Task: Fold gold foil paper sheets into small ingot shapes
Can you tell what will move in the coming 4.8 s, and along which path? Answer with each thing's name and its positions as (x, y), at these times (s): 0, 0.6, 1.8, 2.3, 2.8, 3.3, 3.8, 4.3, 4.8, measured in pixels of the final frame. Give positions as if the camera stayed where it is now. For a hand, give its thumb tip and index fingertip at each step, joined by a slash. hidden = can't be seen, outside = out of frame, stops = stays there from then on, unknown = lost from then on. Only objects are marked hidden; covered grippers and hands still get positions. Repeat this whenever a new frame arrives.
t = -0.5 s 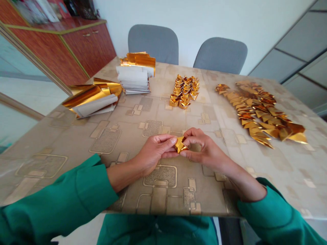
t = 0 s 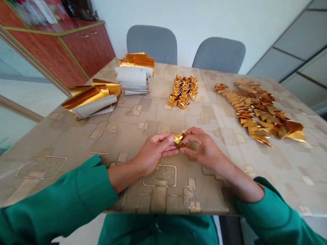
folded gold foil ingot: (179, 140) (179, 140) (183, 144) (180, 135) (178, 136) (179, 137) (176, 131) (180, 137) (179, 140)
left hand: (177, 137)/(179, 140) (179, 140)/(177, 141) (183, 147)/(181, 146) (176, 138)/(175, 137) (177, 138)/(174, 137) (178, 140)/(177, 138) (174, 135)/(174, 134) (176, 136)/(178, 134) (175, 134)/(175, 137)
right hand: (182, 149)/(182, 149) (180, 144)/(183, 146) (180, 144)/(187, 141) (180, 140)/(186, 143) (181, 140)/(184, 143) (180, 141)/(187, 146) (180, 140)/(183, 137) (182, 144)/(187, 137) (182, 150)/(177, 150)

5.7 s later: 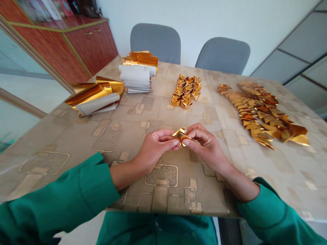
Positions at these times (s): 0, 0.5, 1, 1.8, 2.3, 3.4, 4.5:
folded gold foil ingot: (181, 135) (181, 135) (183, 139) (183, 141) (184, 141) (182, 135) (186, 140)
left hand: (182, 141)/(179, 136) (180, 137)/(179, 135) (184, 143)/(182, 143) (182, 139)/(182, 141) (182, 139)/(183, 143) (179, 135)/(179, 135) (182, 141)/(183, 142)

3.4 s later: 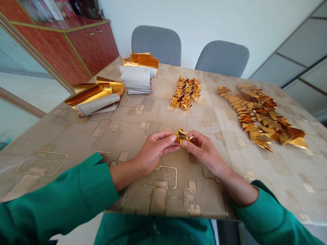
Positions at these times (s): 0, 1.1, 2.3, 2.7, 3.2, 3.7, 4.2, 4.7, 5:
folded gold foil ingot: (182, 137) (186, 142) (186, 142) (187, 144) (188, 149) (183, 144) (180, 137) stops
left hand: (179, 137)/(178, 137) (181, 143)/(183, 144) (182, 143)/(185, 143) (184, 145)/(185, 146) (186, 148)/(184, 148) (183, 145)/(180, 146) (180, 139)/(174, 139) (180, 140)/(175, 138) (179, 140)/(175, 137)
right hand: (182, 141)/(186, 145) (182, 144)/(188, 147) (185, 142)/(189, 147) (183, 145)/(189, 148) (189, 140)/(189, 152) (182, 144)/(187, 149) (179, 145)/(188, 150) (184, 144)/(188, 148) (184, 141)/(188, 148)

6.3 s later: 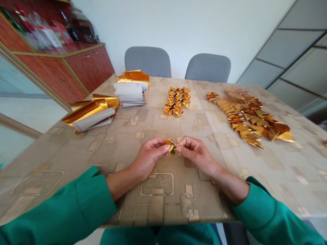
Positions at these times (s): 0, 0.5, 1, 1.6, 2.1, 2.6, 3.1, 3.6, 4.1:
folded gold foil ingot: (172, 146) (175, 146) (175, 143) (175, 143) (175, 141) (175, 144) (179, 152) (177, 153) (175, 153)
left hand: (173, 146)/(170, 146) (172, 145)/(171, 144) (176, 149)/(173, 150) (178, 152)/(174, 154) (173, 145)/(170, 146) (173, 146)/(169, 147) (177, 151)/(171, 152) (175, 152)/(173, 155) (172, 152)/(172, 157)
right hand: (177, 147)/(181, 152) (176, 147)/(182, 152) (178, 145)/(183, 149) (178, 145)/(182, 150) (178, 143)/(183, 148) (174, 149)/(180, 151) (179, 146)/(180, 156) (179, 150)/(184, 159) (181, 151)/(183, 155)

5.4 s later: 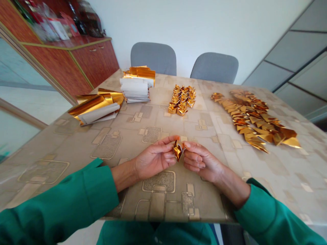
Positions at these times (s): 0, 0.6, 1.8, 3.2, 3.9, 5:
left hand: (176, 147)/(180, 139) (180, 153)/(179, 143) (175, 148)/(177, 141) (177, 147)/(179, 141) (178, 146)/(179, 142) (181, 149)/(180, 141)
right hand: (185, 145)/(191, 153) (182, 147)/(188, 155) (181, 146)/(188, 154) (182, 143)/(188, 154) (182, 142)/(187, 153) (179, 150)/(179, 148)

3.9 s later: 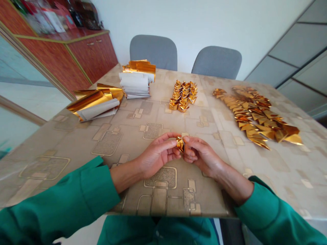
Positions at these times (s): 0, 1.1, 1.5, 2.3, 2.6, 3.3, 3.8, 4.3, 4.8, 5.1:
folded gold foil ingot: (180, 144) (185, 142) (183, 142) (185, 142) (184, 142) (185, 141) (183, 137) (200, 109) (193, 100) (191, 99)
left hand: (180, 143)/(180, 139) (183, 146)/(182, 138) (181, 144)/(181, 135) (182, 146)/(182, 135) (180, 146)/(179, 135) (180, 146)/(181, 135) (179, 142)/(178, 130) (182, 147)/(183, 137) stops
right hand: (184, 139)/(189, 150) (181, 147)/(180, 145) (182, 146)/(180, 140) (184, 145)/(181, 140) (185, 143)/(182, 142) (184, 142)/(180, 142) (181, 142)/(178, 138) (200, 112)/(200, 109) (195, 104)/(193, 101) (195, 102)/(193, 98)

